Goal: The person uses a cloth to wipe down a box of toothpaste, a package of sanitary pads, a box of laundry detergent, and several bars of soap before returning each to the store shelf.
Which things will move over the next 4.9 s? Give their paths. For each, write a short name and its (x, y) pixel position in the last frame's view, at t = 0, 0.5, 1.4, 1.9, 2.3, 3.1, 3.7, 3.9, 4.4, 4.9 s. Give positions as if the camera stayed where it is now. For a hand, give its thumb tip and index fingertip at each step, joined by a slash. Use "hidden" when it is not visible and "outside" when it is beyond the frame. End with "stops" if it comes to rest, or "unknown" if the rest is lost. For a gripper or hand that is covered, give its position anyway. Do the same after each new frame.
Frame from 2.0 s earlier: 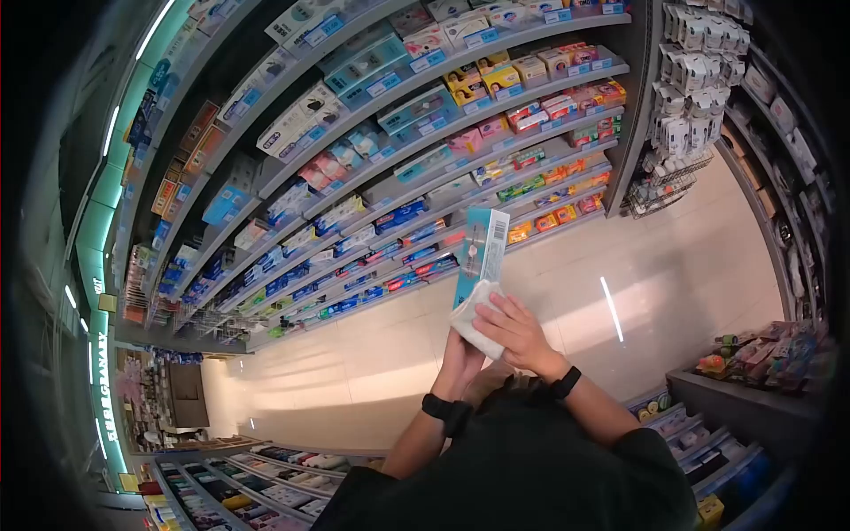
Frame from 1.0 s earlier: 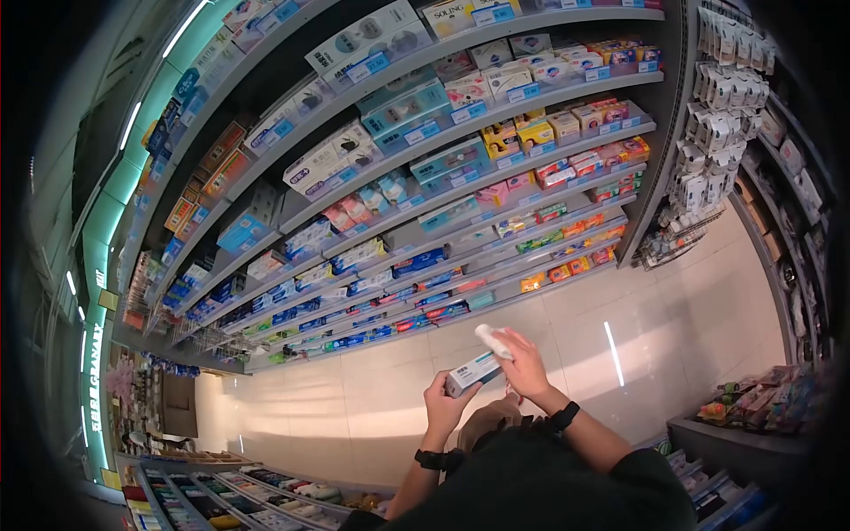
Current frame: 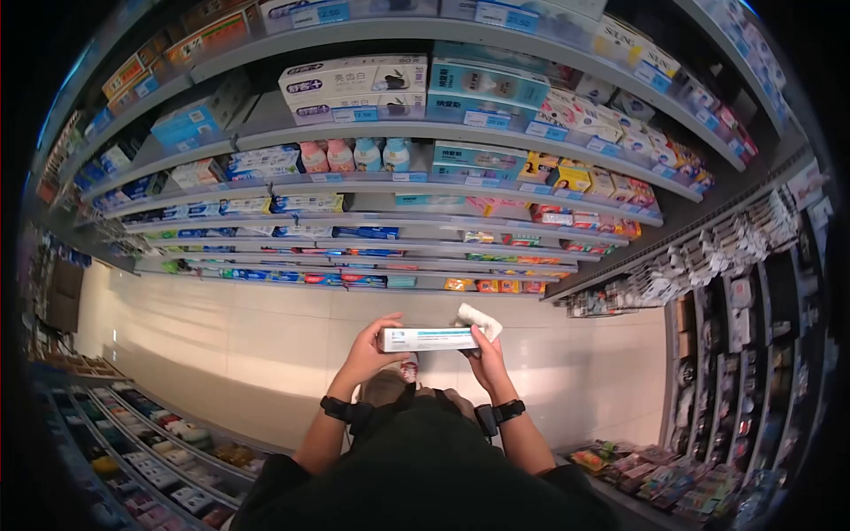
white cloth: (479, 320) (450, 287) (514, 243) hidden hidden (519, 317) (575, 362) (576, 362) (629, 401) (653, 404)
teal and white toothpaste box: (429, 340) (407, 295) hidden hidden hidden (425, 203) stops
pink package: (513, 208) hidden hidden hidden hidden (487, 299) (506, 349) (532, 359) (591, 392) (609, 390)
left hand: (409, 355)/(403, 322) (402, 297)/(391, 274) (404, 202)/(397, 194) (401, 209)/(398, 203) (408, 215)/(392, 199) (469, 319)/(478, 269) (514, 376)/(509, 337) (551, 391)/(547, 351) (605, 425)/(600, 384) (621, 425)/(620, 387)
right hand: (474, 328)/(472, 317) (448, 289)/(452, 278) (510, 243)/(509, 239) (493, 211)/(499, 211) (489, 210)/(493, 207) (514, 293)/(511, 287) (584, 361)/(578, 354) (578, 371)/(591, 350) (621, 414)/(628, 392) (648, 407)/(649, 388)

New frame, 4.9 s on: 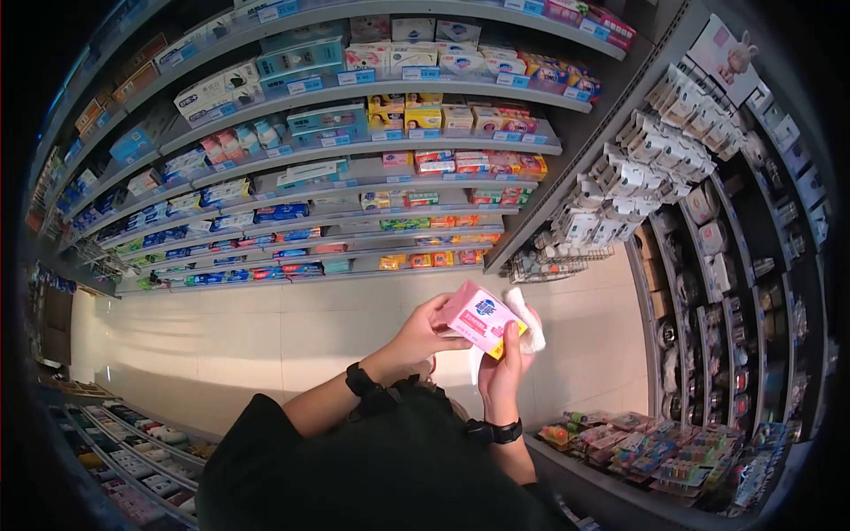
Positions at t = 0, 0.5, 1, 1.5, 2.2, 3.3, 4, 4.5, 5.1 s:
white cloth: (526, 323) (491, 267) (499, 230) (521, 199) (478, 215) (471, 235) (512, 332) (514, 356) (464, 285)
pink package: (481, 319) (454, 278) (434, 226) (476, 202) (445, 228) (418, 244) (473, 305) (470, 298) (451, 247)
left hand: (470, 347)/(469, 301) (472, 304)/(455, 262) (449, 254)/(419, 215) (475, 234)/(458, 187) (466, 252)/(447, 213) (419, 266)/(414, 235) (475, 330)/(477, 281) (480, 327)/(477, 281) (446, 270)/(432, 230)
right hand: (511, 324)/(518, 304) (479, 284)/(481, 255) (485, 232)/(475, 230) (490, 214)/(519, 179) (470, 231)/(470, 199) (469, 243)/(471, 219) (518, 315)/(502, 302) (525, 344)/(514, 327) (471, 259)/(458, 257)

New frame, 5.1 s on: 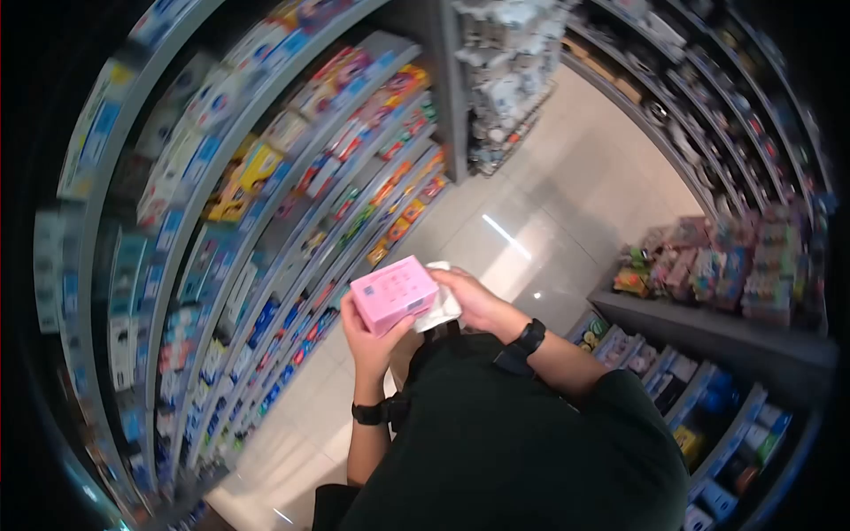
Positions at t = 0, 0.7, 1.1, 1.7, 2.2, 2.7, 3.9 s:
white cloth: (441, 300) (322, 259) (304, 227) (300, 212) (317, 211) hidden (335, 324)
pink package: (394, 295) (286, 240) hidden hidden hidden hidden (289, 218)
red, white and blue OMO soap bar: (309, 182) (309, 182) hidden hidden hidden hidden (299, 349)
left hand: (411, 318)/(365, 287) (279, 243)/(280, 245) (290, 219)/(291, 220) (283, 224)/(281, 225) (282, 219)/(280, 218) (292, 241)/(279, 239) (332, 356)/(303, 320)
right hand: (426, 271)/(413, 275) (315, 246)/(303, 225) (294, 217)/(290, 210) (283, 204)/(279, 196) (302, 205)/(298, 196) (330, 189)/(328, 183) (319, 330)/(316, 328)

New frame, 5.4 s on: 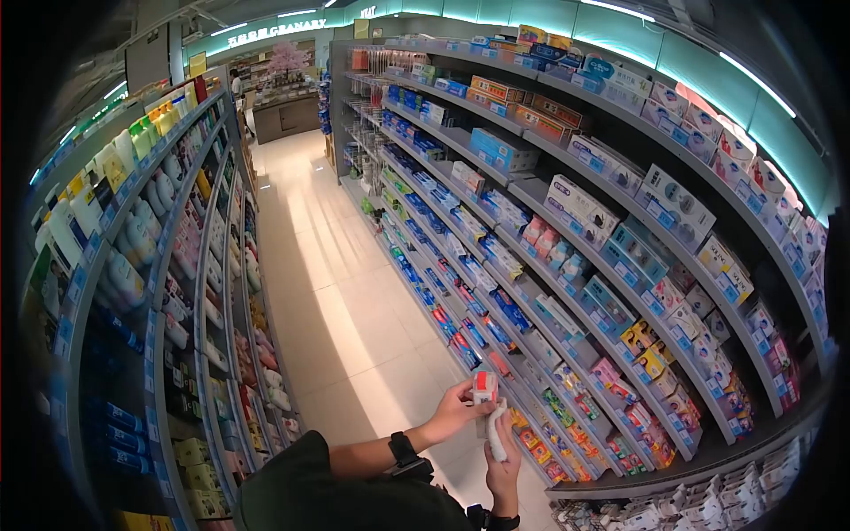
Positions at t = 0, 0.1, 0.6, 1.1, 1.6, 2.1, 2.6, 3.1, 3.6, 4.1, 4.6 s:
white cloth: (497, 433) (497, 429) (518, 428) (497, 431) (492, 430) (479, 439) (517, 452) (564, 471) (595, 466) (632, 439) (617, 421)
red, white and blue OMO soap bar: (485, 388) (480, 381) (497, 435) (473, 395) (462, 420) (458, 411) (499, 426) (559, 459) (579, 451) (611, 437) (601, 414)
left hand: (495, 410)/(496, 387) (490, 399)/(490, 374) (494, 454)/(510, 414) (479, 422)/(481, 376) (459, 438)/(478, 406) (464, 424)/(471, 396) (517, 444)/(510, 418) (568, 454)/(572, 440) (587, 461)/(585, 451) (607, 449)/(604, 438) (597, 423)/(594, 414)
right hand: (485, 443)/(496, 417) (486, 439)/(497, 415) (513, 432)/(523, 409) (489, 435)/(501, 420) (502, 431)/(496, 419) (488, 431)/(482, 422) (513, 455)/(516, 433) (554, 475)/(560, 459) (592, 460)/(592, 450) (641, 438)/(635, 432) (617, 424)/(620, 415)

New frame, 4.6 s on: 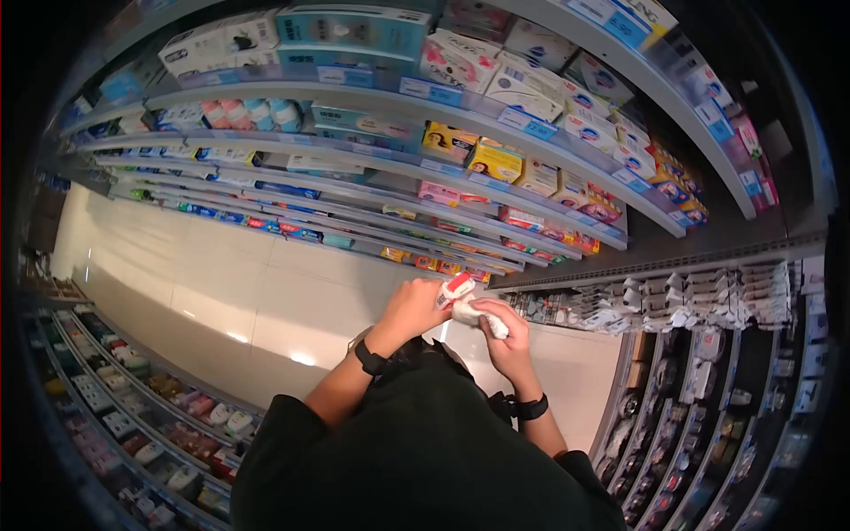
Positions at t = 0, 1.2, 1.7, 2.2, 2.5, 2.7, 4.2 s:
white cloth: (478, 316) (491, 367) (524, 255) hidden hidden hidden (569, 389)
red, white and blue OMO soap bar: (456, 289) (477, 325) (495, 222) hidden hidden hidden (483, 202)
red, white and blue OMO soap bar: (521, 219) (521, 219) (522, 221) (524, 223) (525, 224) (525, 225) (526, 381)
left hand: (455, 309)/(445, 294) (466, 329)/(463, 302) (491, 230)/(493, 212) (486, 215)/(479, 199) (493, 215)/(488, 200) (495, 207)/(489, 198) (526, 408)/(534, 361)
right hand: (481, 318)/(477, 306) (489, 345)/(492, 330) (517, 242)/(528, 223) (521, 229)/(528, 225) (528, 231)/(530, 222) (534, 246)/(538, 229) (576, 387)/(586, 372)

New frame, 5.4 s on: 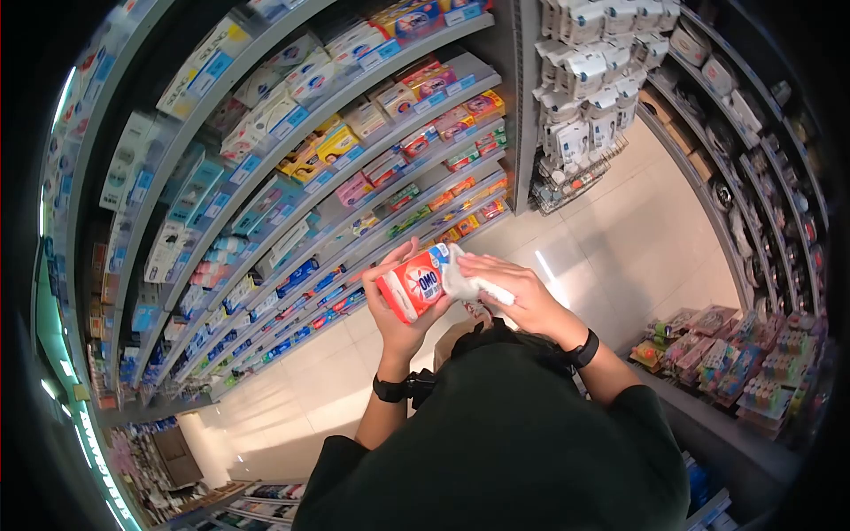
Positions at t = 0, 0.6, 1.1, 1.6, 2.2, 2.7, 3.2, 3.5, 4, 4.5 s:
white cloth: (471, 280) (420, 250) (398, 278) (436, 249) (427, 220) (381, 294) (428, 227) (422, 192) (355, 210) (424, 211)
red, white and blue OMO soap bar: (417, 283) (400, 290) (388, 309) (403, 296) (398, 268) (390, 246) (397, 255) (381, 235) (346, 231) (383, 205)
left hand: (454, 297)/(400, 263) (422, 297)/(398, 270) (416, 299)/(394, 271) (417, 309)/(397, 283) (423, 286)/(378, 255) (402, 276)/(367, 261) (410, 289)/(363, 234) (388, 257)/(366, 232) (359, 227)/(343, 209) (363, 215)/(361, 196)
right hand: (478, 299)/(461, 273) (421, 257)/(413, 235) (416, 295)/(386, 269) (439, 236)/(424, 236) (427, 229)/(418, 215) (408, 312)/(367, 293) (414, 240)/(411, 217) (416, 202)/(413, 179) (367, 227)/(344, 213) (409, 183)/(401, 191)

